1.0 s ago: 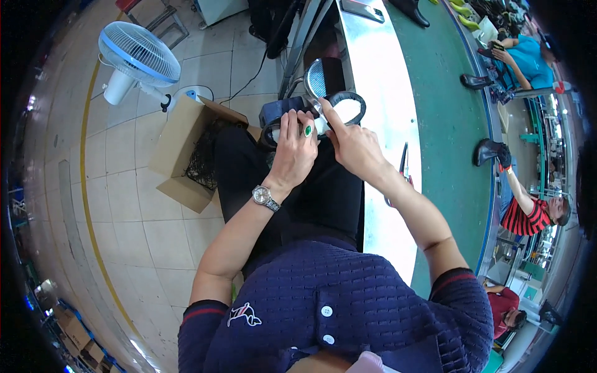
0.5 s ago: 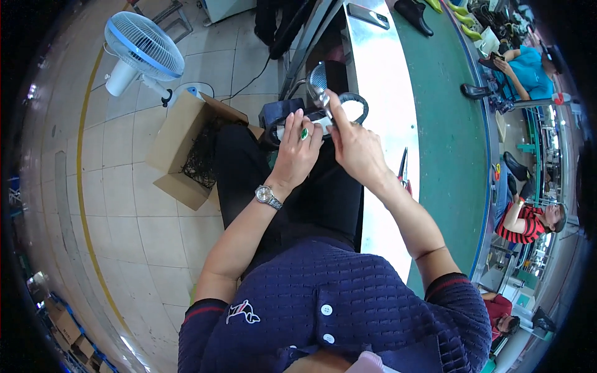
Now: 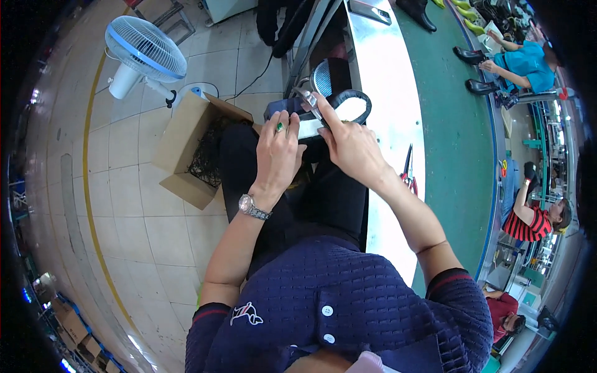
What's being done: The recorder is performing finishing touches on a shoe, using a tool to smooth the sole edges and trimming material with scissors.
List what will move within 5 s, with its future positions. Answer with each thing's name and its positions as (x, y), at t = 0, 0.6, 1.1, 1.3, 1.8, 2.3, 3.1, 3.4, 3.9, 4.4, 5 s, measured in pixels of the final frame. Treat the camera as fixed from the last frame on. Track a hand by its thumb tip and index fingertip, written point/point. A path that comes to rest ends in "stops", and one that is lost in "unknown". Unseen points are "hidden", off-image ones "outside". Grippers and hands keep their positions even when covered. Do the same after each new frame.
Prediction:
black shoe with white insole: (312, 125) (312, 139) (264, 166) (272, 178) (285, 174) (288, 181) (285, 183) (284, 178) (288, 182) (284, 171) (283, 173)
metal pliers with dark green handles: (320, 114) (344, 114) (327, 180) (317, 181) (311, 188) (308, 170) (301, 156) (300, 164) (297, 171) (287, 193) (289, 197)
left hand: (300, 146)/(297, 116) (299, 154)/(295, 101) (260, 164)/(251, 158) (264, 172)/(261, 166) (283, 188)/(277, 166) (288, 161)/(282, 140) (293, 168)/(281, 141) (295, 180)/(281, 143) (281, 183)/(279, 162) (292, 201)/(276, 158) (293, 204)/(274, 166)
right hand: (327, 133)/(322, 97) (346, 130)/(345, 101) (330, 195)/(323, 164) (325, 197)/(312, 166) (327, 202)/(299, 176) (326, 183)/(292, 152) (316, 167)/(288, 140) (316, 173)/(289, 145) (312, 183)/(287, 155) (308, 199)/(275, 174) (309, 203)/(278, 177)

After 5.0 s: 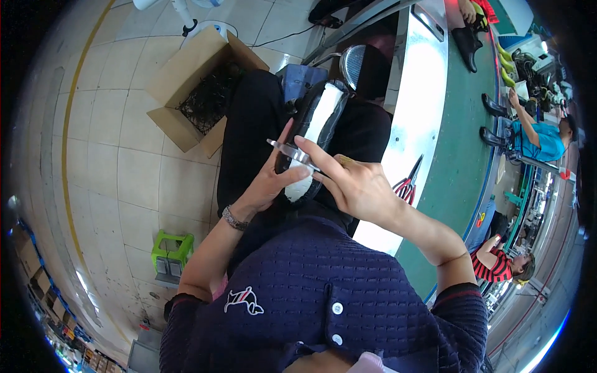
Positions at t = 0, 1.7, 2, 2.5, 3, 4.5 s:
black shoe with white insole: (311, 135) (333, 138) (334, 116) (417, 153) (452, 204) (452, 204)
metal pliers with dark green handles: (311, 163) (398, 163) (407, 164) stops
left hand: (306, 172)/(291, 126) (314, 183)/(307, 94) (315, 180)/(321, 118) (322, 125)/(315, 77) (261, 100)/(248, 75) (269, 96)/(256, 72)
right hand: (324, 175)/(303, 138) (389, 173)/(401, 160) (348, 193)/(363, 154) (408, 181)/(403, 176) (404, 166)/(407, 163) (513, 345)/(496, 346)

